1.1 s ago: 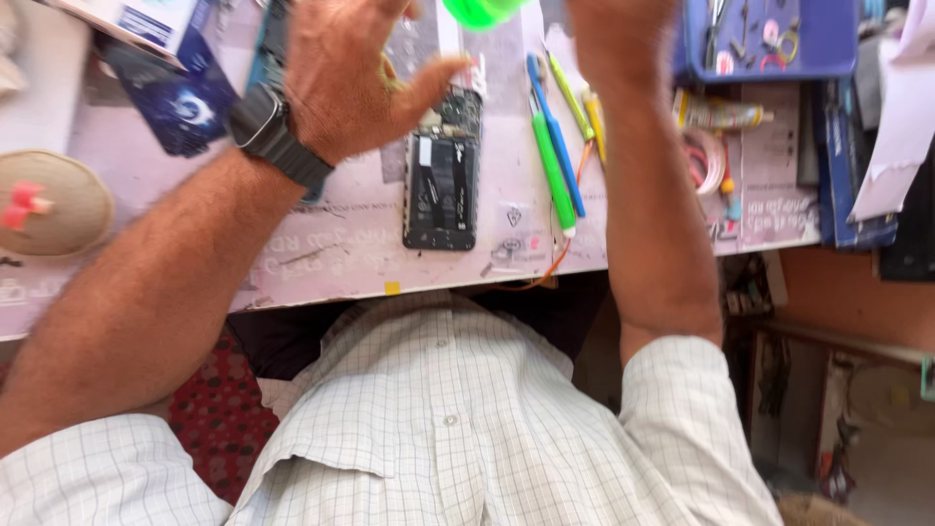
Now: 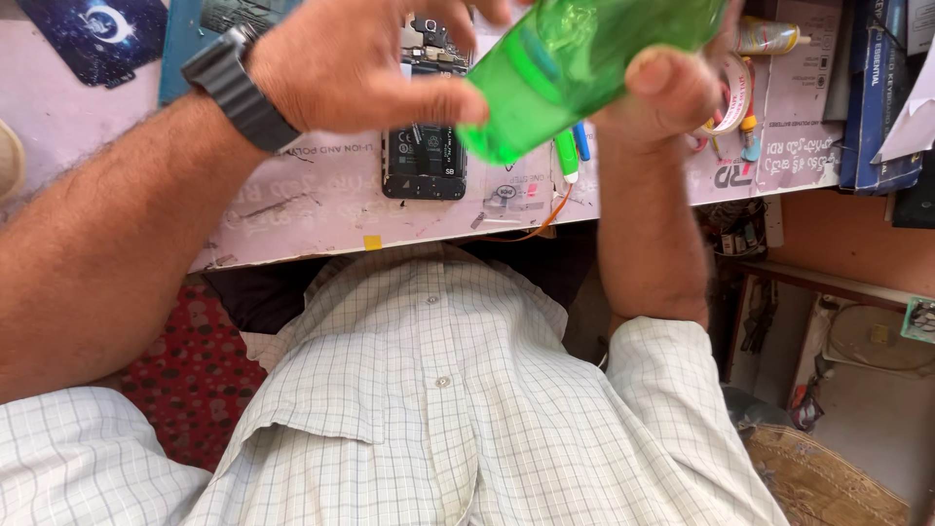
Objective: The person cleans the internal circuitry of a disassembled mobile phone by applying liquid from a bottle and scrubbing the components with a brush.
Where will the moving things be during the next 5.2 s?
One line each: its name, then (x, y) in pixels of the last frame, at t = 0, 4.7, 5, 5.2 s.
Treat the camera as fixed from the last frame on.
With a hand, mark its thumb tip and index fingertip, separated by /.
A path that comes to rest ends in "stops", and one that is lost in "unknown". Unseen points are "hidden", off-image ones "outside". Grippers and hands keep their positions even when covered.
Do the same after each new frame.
green spray bottle: (584, 66) (539, 115) hidden hidden
right hand: (615, 62)/outside (483, 90)/outside unknown

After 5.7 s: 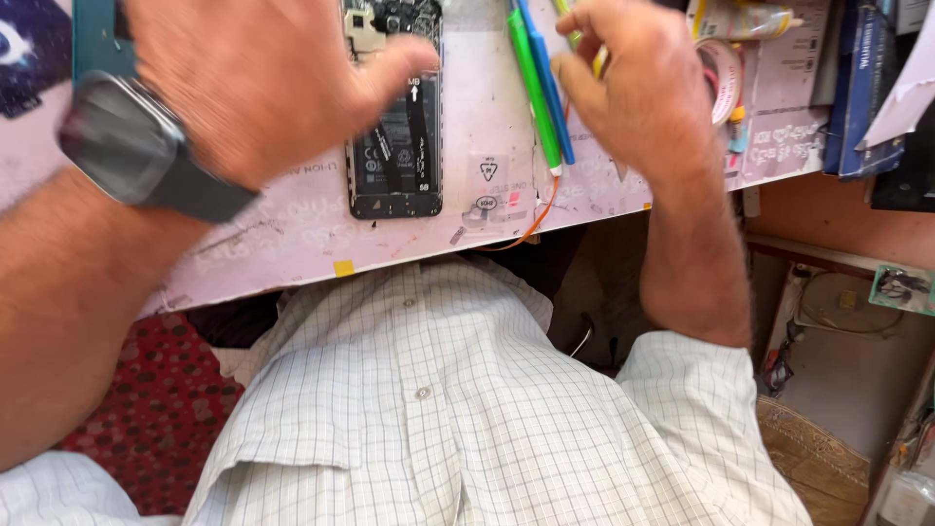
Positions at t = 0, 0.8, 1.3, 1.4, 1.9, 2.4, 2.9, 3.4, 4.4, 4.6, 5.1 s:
blue toothbrush: (544, 73) (514, 95) (537, 93) (529, 94) (525, 90) (519, 88) (525, 66) (482, 81) (491, 64) (496, 55) (508, 74)
opened phone with exposed circuitry: (396, 114) (432, 68) (412, 84) (411, 84) (411, 87) (408, 81) (406, 79) (408, 84) (403, 79) (405, 78) (402, 53)
left hand: (413, 94)/(300, 48) (431, 139)/outside (421, 118)/(364, 25) (422, 123)/(362, 36) (425, 129)/(360, 44) (422, 123)/(356, 35) (420, 133)/(355, 44) (423, 133)/(351, 64) (423, 141)/(345, 71) (424, 138)/(348, 67) (415, 115)/(340, 40)
right hand: (571, 55)/(580, 22) (534, 119)/(533, 80) (553, 109)/(549, 78) (549, 109)/(543, 78) (537, 111)/(537, 79) (534, 107)/(533, 75) (542, 89)/(541, 56) (506, 96)/(498, 61) (512, 80)/(505, 39) (513, 70)/(507, 32) (535, 95)/(536, 58)

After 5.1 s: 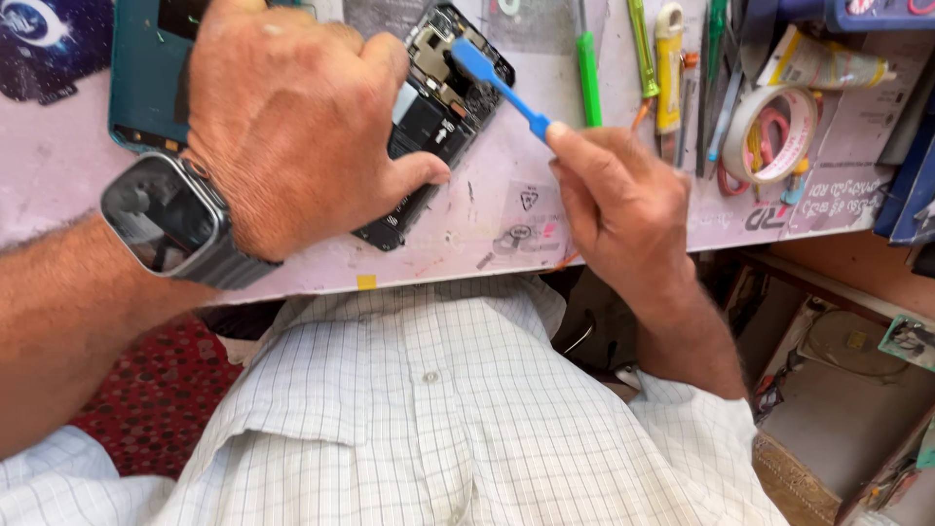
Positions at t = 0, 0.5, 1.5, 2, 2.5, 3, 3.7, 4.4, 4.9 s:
blue toothbrush: (538, 124) outside outside outside outside outside outside outside outside
opened phone with exposed circuitry: (425, 124) (475, 237) stops
left hand: (434, 171)/(361, 93) outside unknown
right hand: (564, 158)/(570, 126) (637, 105)/outside (689, 49)/outside (686, 17)/outside (687, 23)/outside (682, 2)/outside outside outside outside

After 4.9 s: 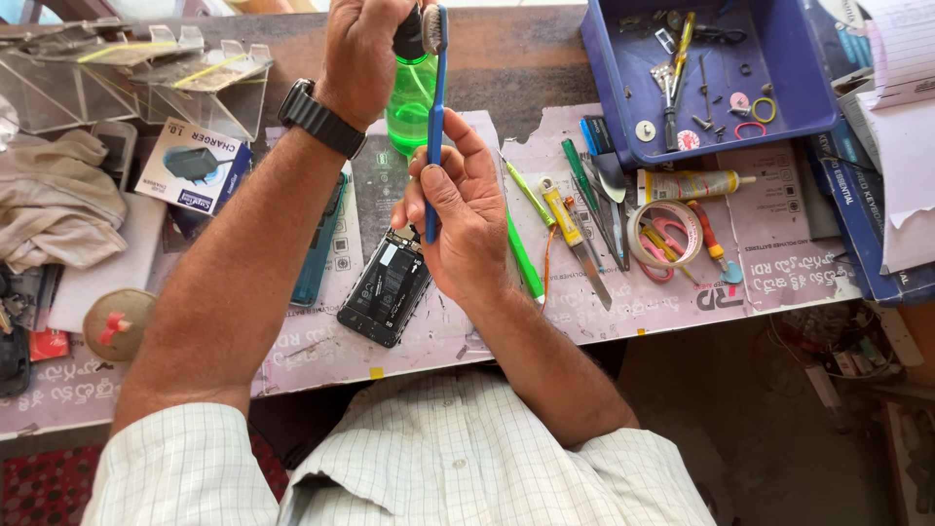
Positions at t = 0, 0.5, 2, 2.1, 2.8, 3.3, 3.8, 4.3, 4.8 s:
blue toothbrush: (435, 124) (502, 259) (468, 251) (442, 256) (446, 245) (437, 243) (437, 242) (458, 263) (445, 250)
opened phone with exposed circuitry: (389, 279) (389, 279) (402, 271) (401, 271) (395, 267) (398, 259) (384, 264) stops
left hand: outside/(421, 15) (407, 235)/(379, 191) (408, 316)/(380, 269) (406, 313)/(382, 270) (400, 299)/(385, 275) (404, 281)/(389, 272) (398, 280)/(381, 277) (391, 277)/(381, 278) (386, 277)/(381, 270)
right hand: (430, 168)/(441, 111) (519, 284)/(514, 257) (462, 283)/(465, 248) (441, 288)/(444, 247) (432, 288)/(443, 245) (433, 271)/(436, 246) (449, 264)/(447, 247) (464, 270)/(463, 250) (461, 246)/(446, 233)

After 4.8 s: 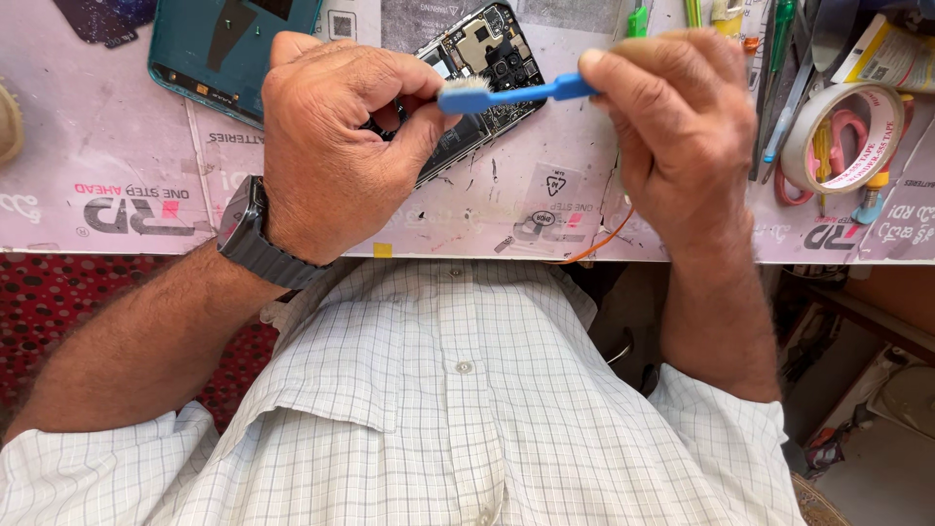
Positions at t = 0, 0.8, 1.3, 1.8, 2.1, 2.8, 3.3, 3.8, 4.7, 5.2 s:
blue toothbrush: (567, 88) (566, 70) (594, 107) (598, 109) (601, 104) (600, 110) (598, 111) (597, 109) (598, 111) (590, 101)
right hand: (596, 85)/(589, 55) (603, 63)/(588, 43) (629, 118)/(610, 98) (651, 120)/(621, 102) (646, 112)/(617, 99) (648, 120)/(623, 105) (654, 123)/(624, 106) (651, 121)/(620, 108) (649, 125)/(621, 105) (642, 121)/(616, 104)

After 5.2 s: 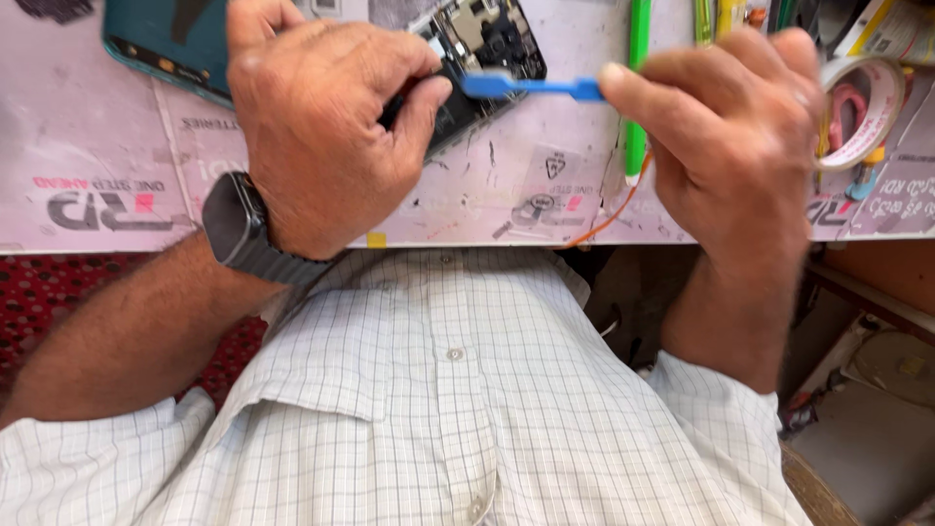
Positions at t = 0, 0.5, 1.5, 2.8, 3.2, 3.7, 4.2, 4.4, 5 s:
blue toothbrush: (586, 89) (579, 86) (545, 68) (564, 36) (544, 40) (528, 39) (556, 26) (592, 19) (550, 35)
opened phone with exposed circuitry: (451, 83) (450, 82) (437, 85) (423, 94) (427, 90) stops
right hand: (641, 109)/(613, 93) (639, 108)/(612, 91) (596, 72)/(576, 60) (599, 24)/(590, 20) (578, 32)/(576, 31) (584, 35)/(566, 27) (596, 23)/(587, 12) (618, 26)/(617, 14) (586, 31)/(576, 21)

